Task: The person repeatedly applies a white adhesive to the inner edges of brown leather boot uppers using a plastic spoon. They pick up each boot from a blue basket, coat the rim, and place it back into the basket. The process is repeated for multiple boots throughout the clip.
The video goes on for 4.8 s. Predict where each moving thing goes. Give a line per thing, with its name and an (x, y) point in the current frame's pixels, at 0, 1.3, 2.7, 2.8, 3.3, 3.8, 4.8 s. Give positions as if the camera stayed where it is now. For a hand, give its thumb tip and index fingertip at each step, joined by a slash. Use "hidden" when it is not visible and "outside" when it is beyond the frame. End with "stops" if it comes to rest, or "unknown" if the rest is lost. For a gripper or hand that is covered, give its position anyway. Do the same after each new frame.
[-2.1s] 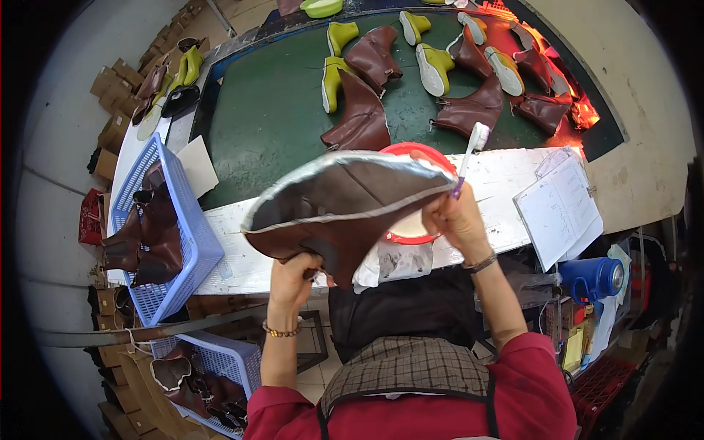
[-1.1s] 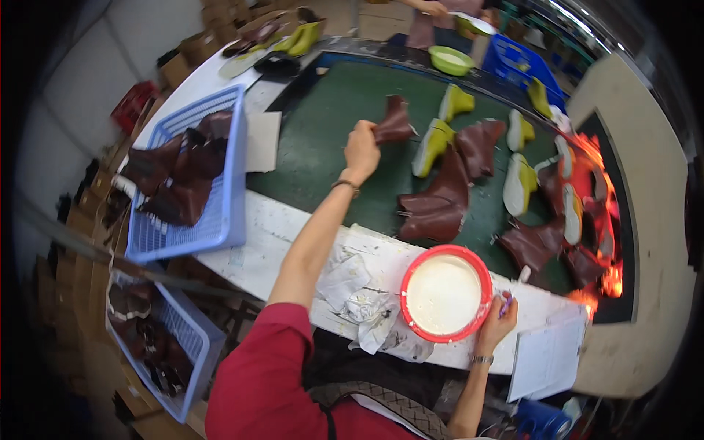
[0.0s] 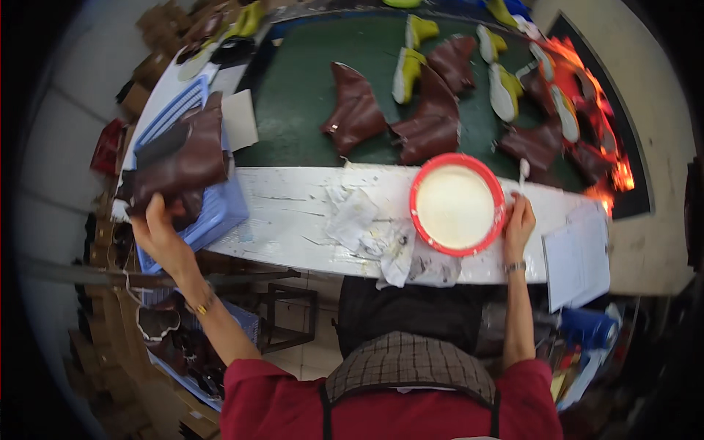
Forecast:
purple and white toothbrush: (521, 185) (472, 215) (494, 224) (500, 228) (488, 215) (468, 233) (484, 206)
brown leather boot upper: (181, 163) (361, 250) (311, 176) (322, 172) (416, 186) (422, 158) (381, 226)
left hand: (159, 193)/(160, 185) (346, 228)/(341, 223) (300, 217)/(287, 178) (300, 216)/(289, 180) (374, 232)/(355, 205) (395, 204)/(366, 167) (312, 228)/(319, 213)
right hand: (517, 198)/(511, 197) (484, 218)/(487, 204) (504, 232)/(507, 229) (506, 232)/(509, 229) (491, 220)/(493, 215) (479, 240)/(485, 228) (493, 211)/(497, 201)

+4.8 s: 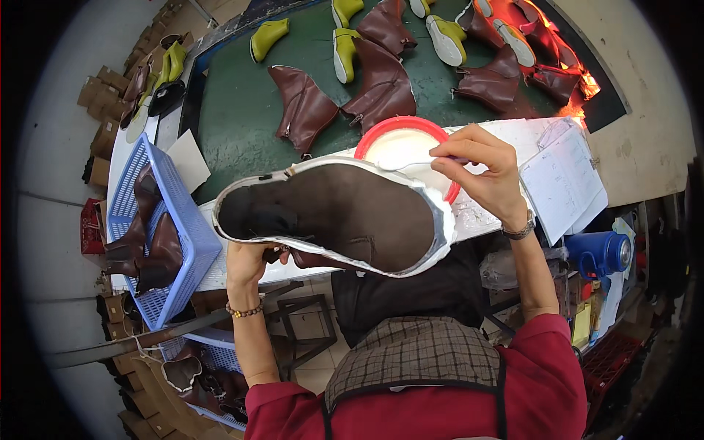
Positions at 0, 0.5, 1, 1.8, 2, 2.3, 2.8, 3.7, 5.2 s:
purple and white toothbrush: (431, 164) (401, 160) (443, 177) (490, 109) (484, 137) (484, 143) (492, 141) (471, 148) (414, 188)
brown leather boot upper: (336, 217) (364, 234) (363, 228) (283, 157) (236, 91) (272, 20) (255, 36) (289, 43) (289, 43)
brown leather ankle boot upper: (160, 255) (160, 255) (160, 255) (160, 255) (160, 255) (160, 255) (160, 255) (209, 211) (305, 217)
left hand: (273, 240)/(275, 224) (305, 240)/(305, 218) (306, 244)/(310, 218) (281, 214)/(285, 194) (258, 138)/(254, 139) (276, 50)/(271, 53) (272, 53)/(262, 32) (191, 253)/(182, 236) (272, 211)/(269, 174)
right hand: (443, 166)/(444, 154) (421, 159)/(418, 147) (461, 176)/(458, 165) (485, 111)/(477, 113) (485, 150)/(479, 152) (486, 155)/(479, 156) (493, 155)/(488, 154) (483, 150)/(481, 145) (426, 187)/(426, 176)

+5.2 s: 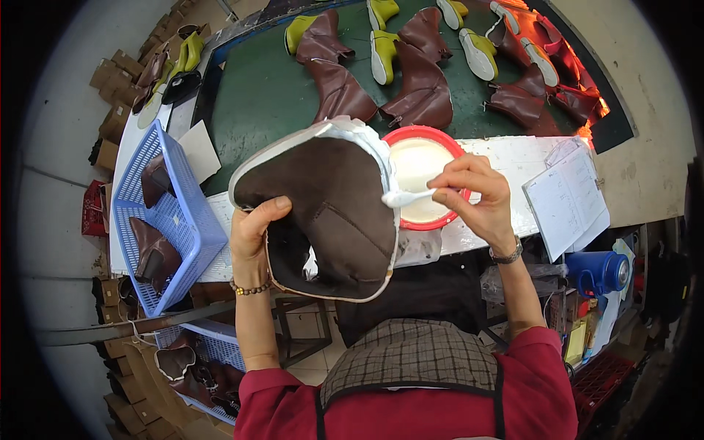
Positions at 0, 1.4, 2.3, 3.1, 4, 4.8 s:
purple and white toothbrush: (424, 195) (471, 189) (446, 151) (457, 150) (420, 209) (459, 188)
brown leather ankle boot upper: (317, 214) (289, 190) (346, 177) (367, 179) (351, 140) (323, 223)
left hand: (284, 207)/(283, 171) (299, 232)/(260, 202) (341, 233)/(311, 222) (344, 231)/(325, 215) (333, 191)/(313, 163) (284, 254)/(272, 228)
right hand: (435, 195)/(436, 184) (478, 193)/(481, 191) (455, 158)/(458, 144) (464, 157)/(466, 150) (435, 215)/(434, 205) (470, 188)/(474, 186)

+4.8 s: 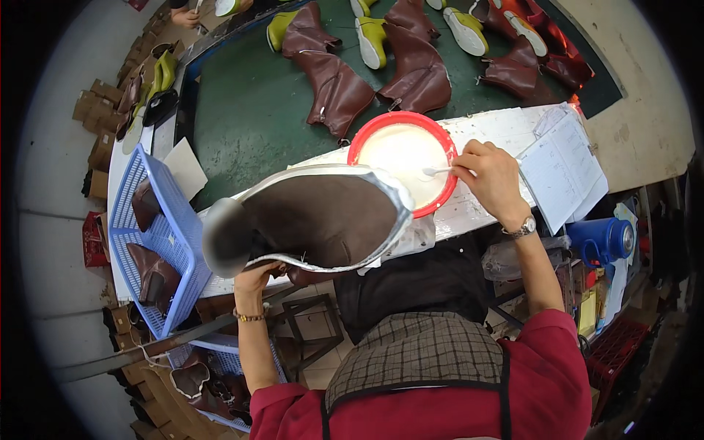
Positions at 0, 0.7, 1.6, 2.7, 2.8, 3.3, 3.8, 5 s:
purple and white toothbrush: (445, 169) (416, 167) (406, 156) (469, 129) (477, 130) (470, 127) (469, 131) (464, 152)
brown leather ankle boot upper: (313, 223) (354, 234) (376, 226) (232, 91) (236, 87) stops
brown leather ankle boot upper: hidden hidden hidden hidden hidden (222, 400) (214, 394) (252, 220)
left hand: (277, 260)/(262, 236) (303, 255)/(288, 201) (316, 257)/(326, 233) (234, 114)/(225, 114) (245, 127)/(236, 117) (240, 389)/(224, 395) (206, 405)/(202, 399) (239, 270)/(230, 261)
right hand: (456, 169)/(461, 166) (436, 167)/(431, 158) (417, 158)/(414, 147) (474, 140)/(472, 137) (481, 141)/(479, 137) (473, 137)/(473, 133) (473, 138)/(472, 133) (471, 155)/(468, 153)

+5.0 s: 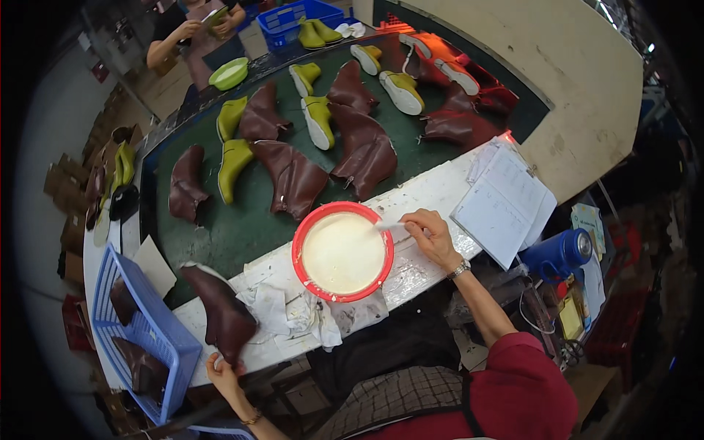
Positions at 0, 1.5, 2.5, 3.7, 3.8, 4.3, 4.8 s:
brown leather boot upper: (458, 121) (469, 119) (477, 117) stops
left hand: (221, 361)/(211, 352) (206, 356)/(201, 351) (208, 357)/(202, 350) stops
right hand: (406, 225)/(404, 223) (474, 120)/(497, 129) (493, 128)/(508, 133) (493, 128)/(501, 133) (483, 131)/(490, 134) (407, 125)/(415, 117) (390, 98)/(393, 103)

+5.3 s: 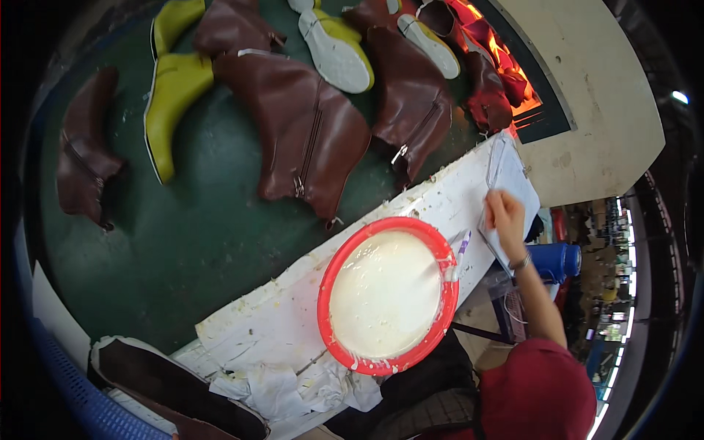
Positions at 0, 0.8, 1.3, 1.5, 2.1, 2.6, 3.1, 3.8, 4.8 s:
brown leather ankle boot upper: (176, 394) (166, 369) (182, 382) (184, 385) (168, 364) (216, 439) stops
left hand: outside/(176, 432) outside/(178, 439) outside/(171, 439) outside/(170, 439) outside/(170, 439) outside/(168, 430) (146, 405)/(130, 398) outside/(461, 413) (443, 428)/(442, 387)
right hand: (491, 187)/(483, 200) (483, 219)/(477, 227) (479, 216)/(472, 221) (478, 216)/(472, 217) (484, 215)/(478, 215) (469, 216)/(464, 211) (459, 207)/(467, 197) (461, 214)/(469, 203) (461, 215)/(465, 207)

